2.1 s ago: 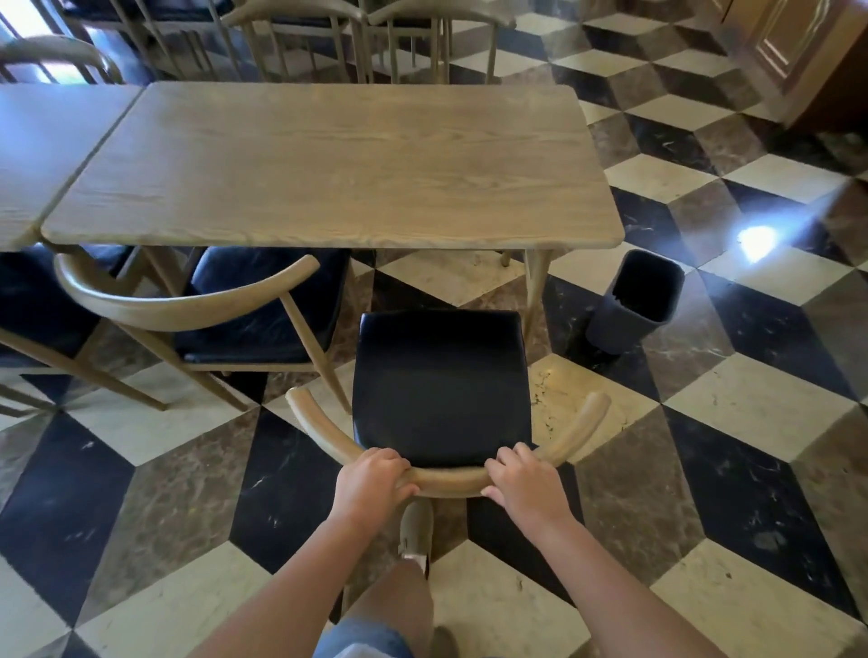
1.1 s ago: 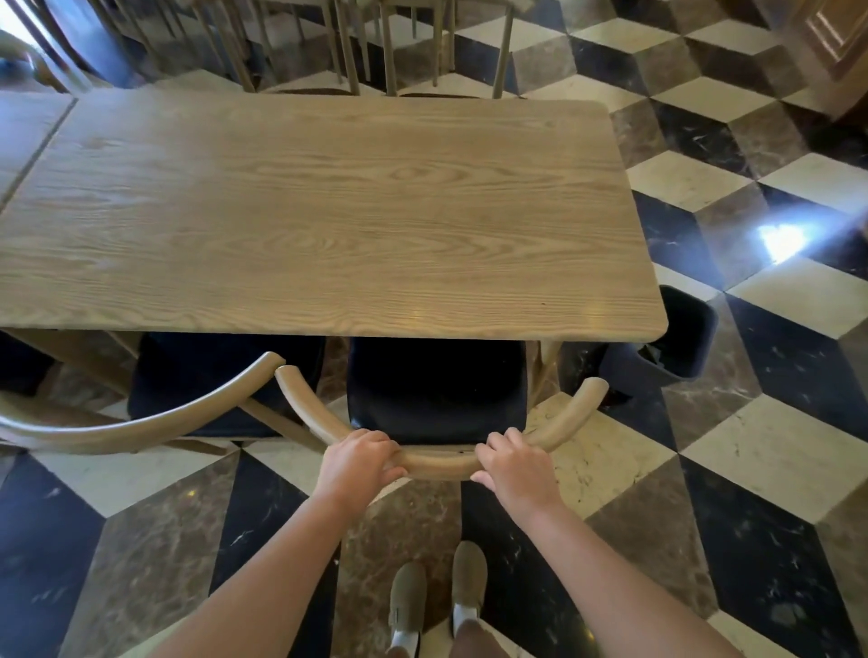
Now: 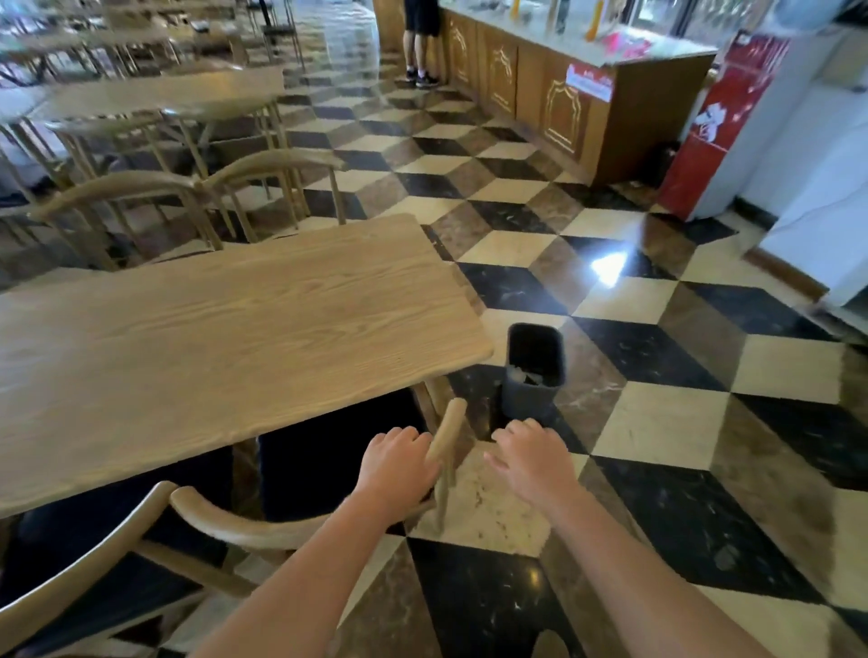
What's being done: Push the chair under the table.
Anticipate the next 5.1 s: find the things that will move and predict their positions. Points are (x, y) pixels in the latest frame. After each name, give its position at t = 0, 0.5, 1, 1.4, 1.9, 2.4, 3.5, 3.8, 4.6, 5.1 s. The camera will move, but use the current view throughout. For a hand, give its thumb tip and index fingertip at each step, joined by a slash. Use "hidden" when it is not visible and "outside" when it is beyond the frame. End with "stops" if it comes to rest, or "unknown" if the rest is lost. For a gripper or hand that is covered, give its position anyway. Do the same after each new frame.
wooden chair with black seat: (274, 194) (274, 194) (274, 194) (274, 194) (274, 194) (274, 194) (274, 194) (274, 194) (274, 194) (298, 194)
left hand: (442, 451)/(432, 438) (630, 373)/(609, 356) (650, 276)/(634, 270) (629, 217)/(614, 217) (599, 170)/(588, 171) (539, 135)/(529, 136) (428, 94)/(420, 99) (389, 87)/(380, 92) (307, 91)/(299, 97) (274, 122)/(275, 127)
right hand: (481, 448)/(494, 439) (663, 371)/(666, 365) (689, 272)/(691, 271) (669, 215)/(670, 215) (624, 155)/(624, 156) (554, 124)/(552, 125) (431, 89)/(428, 91) (391, 82)/(388, 85) (303, 92)/(299, 96) (266, 116)/(259, 120)

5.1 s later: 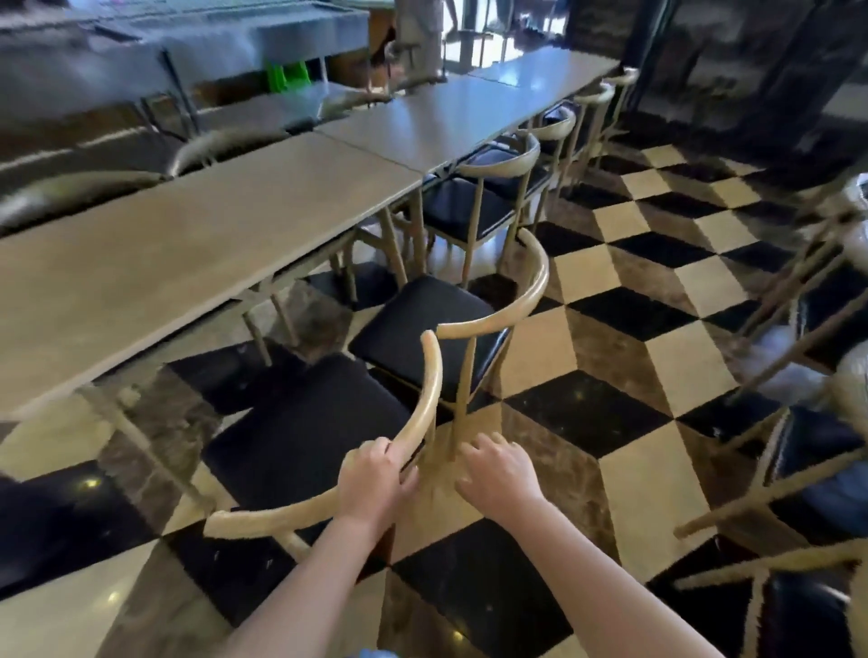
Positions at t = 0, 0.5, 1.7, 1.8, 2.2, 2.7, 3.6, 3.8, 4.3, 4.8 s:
wooden chair with black seat: (319, 437) (325, 442) (296, 410) (286, 404) (254, 385) (245, 375) (251, 366) stops
left hand: (416, 469)/(402, 458) (396, 453)/(376, 436) (340, 407)/(317, 409) (331, 405)/(309, 404) (273, 374)/(253, 373) (248, 344)/(230, 347) (344, 293)/(325, 291) (412, 277)/(394, 277) (530, 284)/(508, 282) (540, 291)/(519, 289)
right hand: (452, 469)/(459, 452) (422, 431)/(400, 408) (360, 377)/(355, 371) (348, 368)/(343, 363) (296, 344)/(291, 340) (274, 324)/(269, 320) (347, 275)/(340, 276) (410, 265)/(399, 264) (527, 274)/(515, 269) (549, 282)/(534, 278)

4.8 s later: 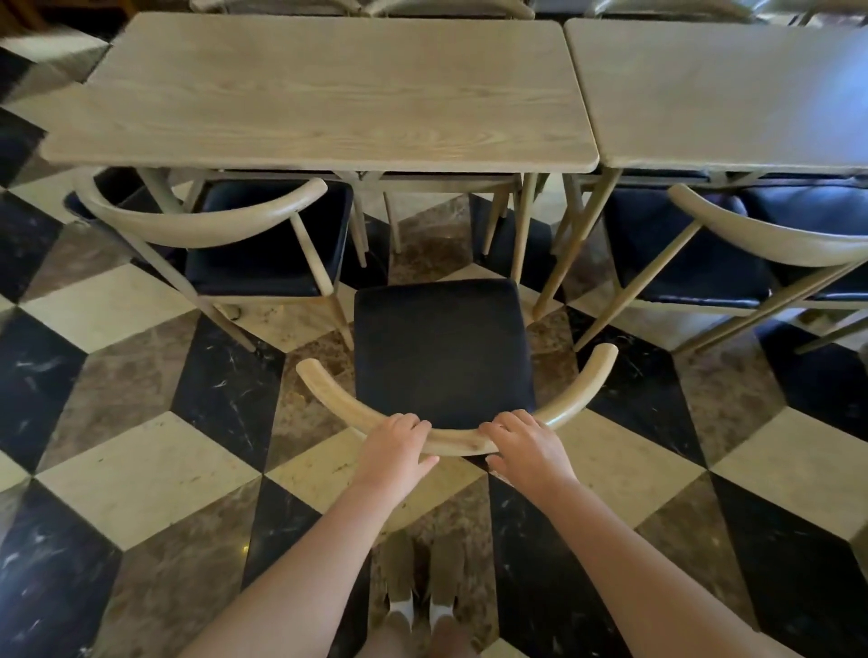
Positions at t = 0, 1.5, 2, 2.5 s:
wooden chair with black seat: (445, 364) (436, 278) (436, 269) (435, 266)
left hand: (443, 451)/(432, 419) (418, 259)/(414, 248) (418, 242)/(413, 230) (420, 232)/(414, 223)
right hand: (486, 454)/(478, 426) (466, 279)/(460, 262) (473, 246)/(461, 226) (461, 231)/(458, 221)

